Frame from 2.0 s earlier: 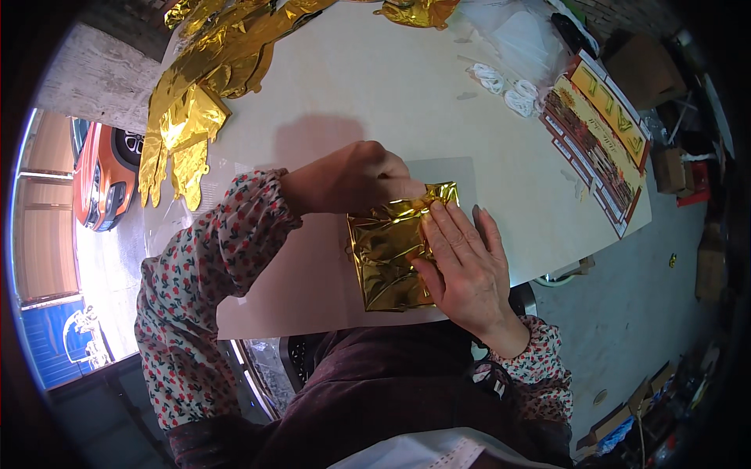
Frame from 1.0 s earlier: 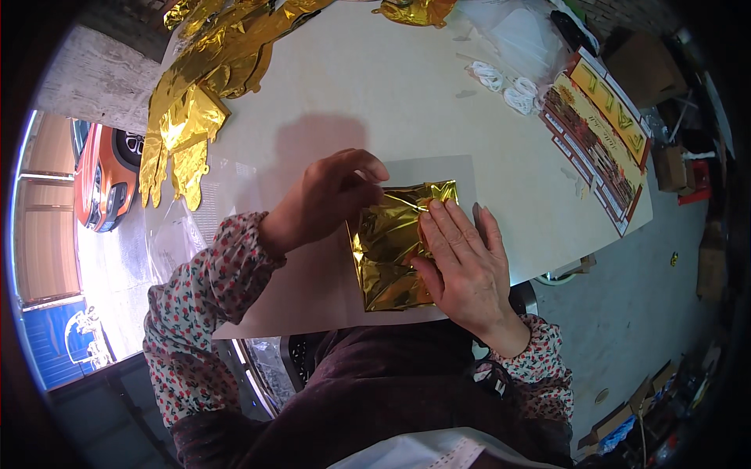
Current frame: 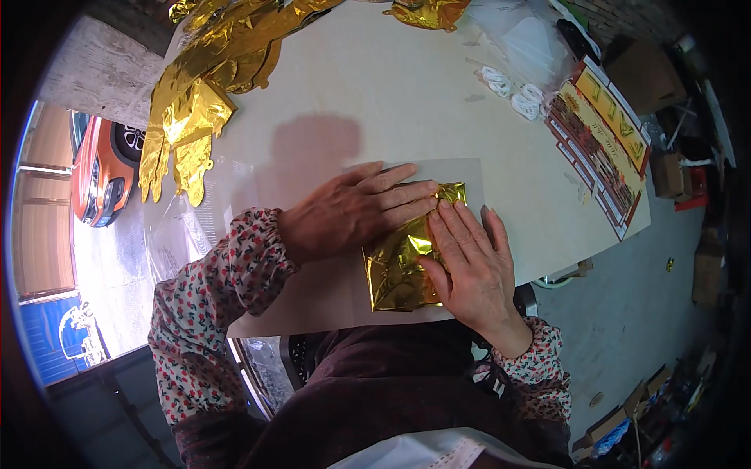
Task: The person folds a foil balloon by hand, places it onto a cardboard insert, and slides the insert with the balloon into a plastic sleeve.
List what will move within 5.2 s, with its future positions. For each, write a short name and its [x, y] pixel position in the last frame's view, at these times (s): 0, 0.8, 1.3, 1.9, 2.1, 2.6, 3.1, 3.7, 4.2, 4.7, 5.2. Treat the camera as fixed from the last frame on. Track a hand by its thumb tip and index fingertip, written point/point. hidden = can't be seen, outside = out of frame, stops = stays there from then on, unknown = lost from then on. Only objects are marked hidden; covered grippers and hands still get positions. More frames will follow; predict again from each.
left hand: [383, 233]/[432, 199] [353, 208]/[365, 170] [386, 284]/[400, 204] [375, 287]/[386, 266] [374, 286]/[382, 265] [390, 298]/[397, 284] [379, 315]/[393, 298] [406, 328]/[399, 295] [380, 303]/[392, 290] [377, 304]/[392, 288] [374, 306]/[390, 290]
right hand: [427, 259]/[436, 216] [427, 254]/[446, 194] [428, 248]/[445, 188] [439, 234]/[451, 181] [440, 237]/[444, 185] unknown

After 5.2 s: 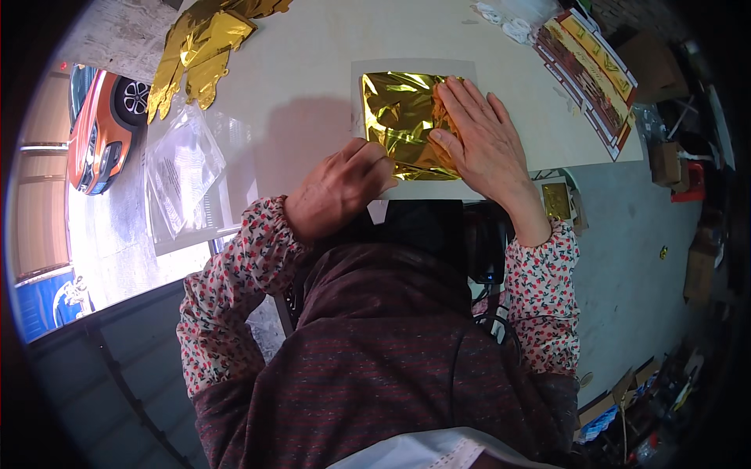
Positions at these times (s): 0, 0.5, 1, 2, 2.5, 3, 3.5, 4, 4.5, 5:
left hand: [372, 194]/[390, 174] [372, 186]/[391, 167] [386, 180]/[392, 168] [380, 177]/[395, 164] [390, 172]/[400, 155] [395, 177]/[396, 168] [386, 185]/[395, 164] [375, 197]/[387, 174] [366, 203]/[377, 175] [425, 181]/[419, 86]

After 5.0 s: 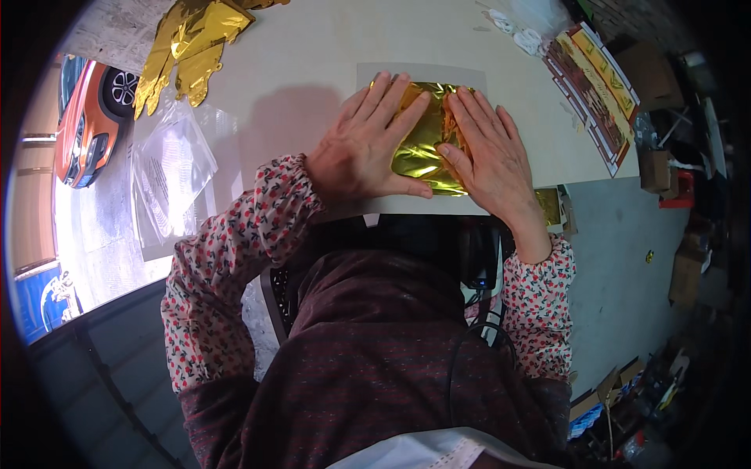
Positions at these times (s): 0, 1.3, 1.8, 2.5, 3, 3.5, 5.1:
left hand: [430, 193]/[429, 94] [423, 190]/[432, 91] [431, 171]/[440, 101] [433, 165]/[442, 100] stops

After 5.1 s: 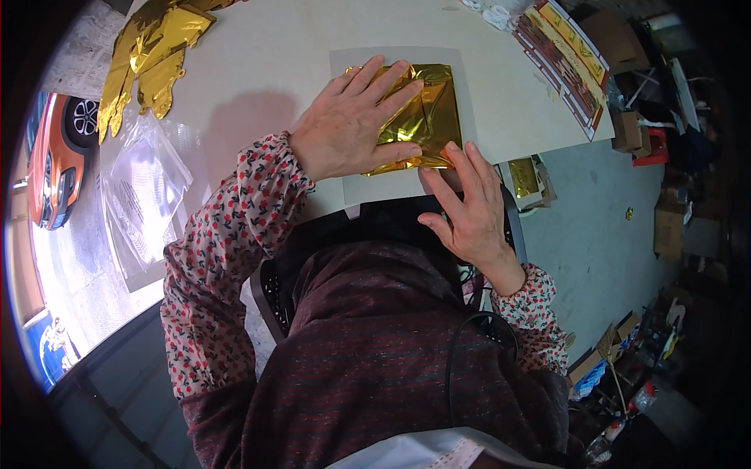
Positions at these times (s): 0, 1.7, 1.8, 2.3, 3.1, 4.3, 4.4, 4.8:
right hand: [419, 218]/[427, 170] [429, 212]/[436, 167] [431, 212]/[438, 167] [434, 219]/[440, 170] [432, 219]/[440, 171] [402, 127]/[411, 67] [390, 123]/[410, 61] [387, 124]/[428, 64]

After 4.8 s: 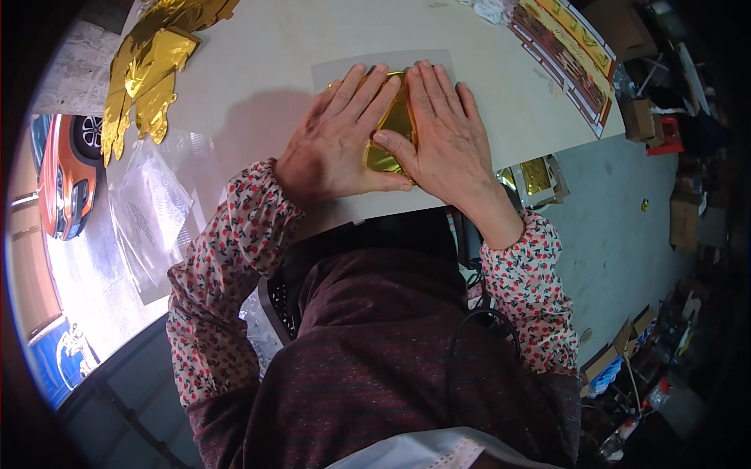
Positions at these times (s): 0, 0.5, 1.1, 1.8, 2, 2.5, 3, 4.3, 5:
clear plastic sleeve: [150, 209] [150, 209] [150, 209] [150, 209] [150, 209] [231, 199] [267, 155] [239, 183] [241, 150]
left hand: [402, 180]/[393, 82] [326, 164]/[303, 97] [360, 209]/[346, 143] [368, 168]/[351, 108] [290, 161]/[273, 124] [367, 245]/[335, 198] [234, 147]/[229, 99] [231, 127]/[225, 115] [368, 159]/[355, 88]

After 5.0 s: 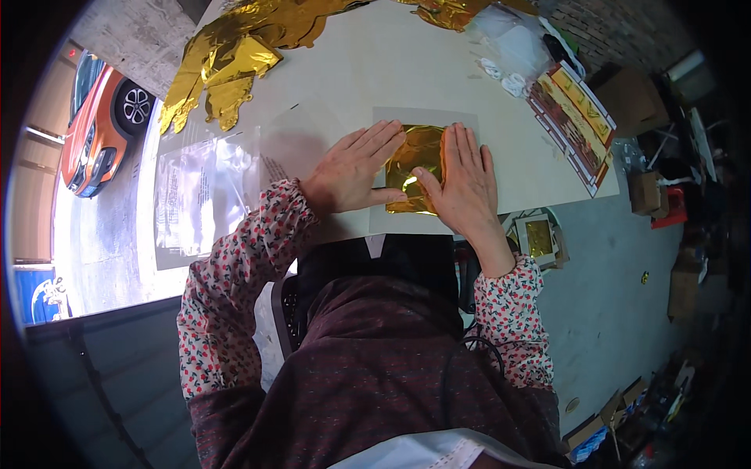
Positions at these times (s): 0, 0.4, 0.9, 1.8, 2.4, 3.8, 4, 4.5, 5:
folded gold foil balloon: [425, 169] [425, 170] [427, 168] [425, 169] [430, 168] [441, 219] [443, 219] [472, 205] [490, 209]
grey cardboard insert: [426, 171] [426, 171] [426, 171] [426, 171] [430, 174] [439, 220] [441, 220] [469, 207] [487, 214]
clear plastic sleeve: [299, 164] [299, 164] [299, 164] [299, 164] [299, 164] [299, 164] [299, 164] [302, 162] [362, 188]
left hand: [400, 194]/[401, 134] [399, 192]/[403, 133] [403, 192]/[424, 144] [426, 211]/[437, 132] [420, 212]/[439, 137] [419, 258]/[464, 186] [421, 257]/[468, 188] [347, 200]/[346, 163] [374, 237]/[395, 218]

